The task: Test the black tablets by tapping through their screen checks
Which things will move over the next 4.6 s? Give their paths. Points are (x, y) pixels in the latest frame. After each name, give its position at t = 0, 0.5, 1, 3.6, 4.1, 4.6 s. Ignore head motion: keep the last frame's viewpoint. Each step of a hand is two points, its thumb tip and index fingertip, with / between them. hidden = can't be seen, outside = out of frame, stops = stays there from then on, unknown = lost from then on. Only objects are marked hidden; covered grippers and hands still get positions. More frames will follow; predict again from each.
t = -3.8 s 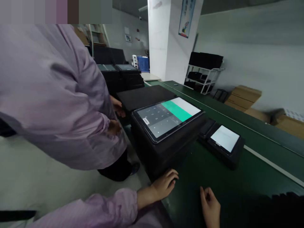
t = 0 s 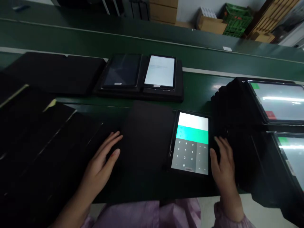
left hand: (121, 146)/(122, 136) (128, 125)/(126, 117) (130, 125)/(126, 118) unknown
right hand: (211, 149)/(212, 139) (208, 143)/(201, 137) (211, 144)/(203, 138) (211, 132)/(211, 124) (216, 135)/(208, 130) (202, 133)/(198, 126)

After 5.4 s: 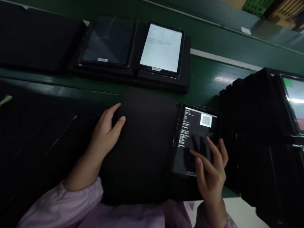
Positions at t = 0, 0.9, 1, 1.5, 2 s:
right hand: (198, 159)/(190, 152) (220, 147)/(211, 141) (217, 143)/(210, 137) (213, 133)/(208, 123) (218, 137)/(207, 139)

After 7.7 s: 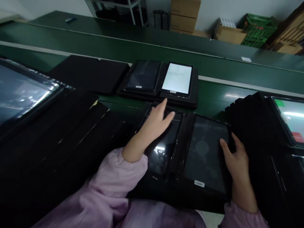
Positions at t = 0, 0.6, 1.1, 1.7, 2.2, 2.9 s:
left hand: (171, 114)/(166, 101) (139, 139)/(142, 125) (146, 142)/(144, 123) (137, 139)/(141, 129) (135, 148)/(141, 133) (145, 151)/(142, 127)
right hand: (221, 139)/(229, 134) (229, 158)/(233, 153) (226, 160)/(232, 150) (227, 165)/(227, 149) unknown

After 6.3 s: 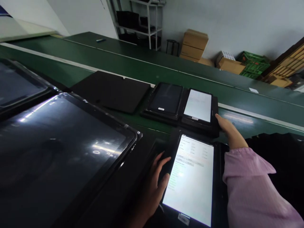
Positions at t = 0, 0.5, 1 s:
left hand: (166, 172)/(170, 159) (165, 166)/(169, 159) (163, 162)/(169, 157)

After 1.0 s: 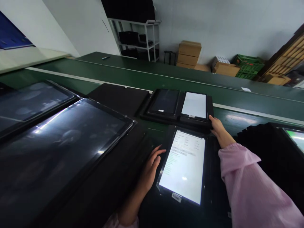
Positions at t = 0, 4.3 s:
left hand: (159, 154)/(166, 152) (162, 160)/(167, 155)

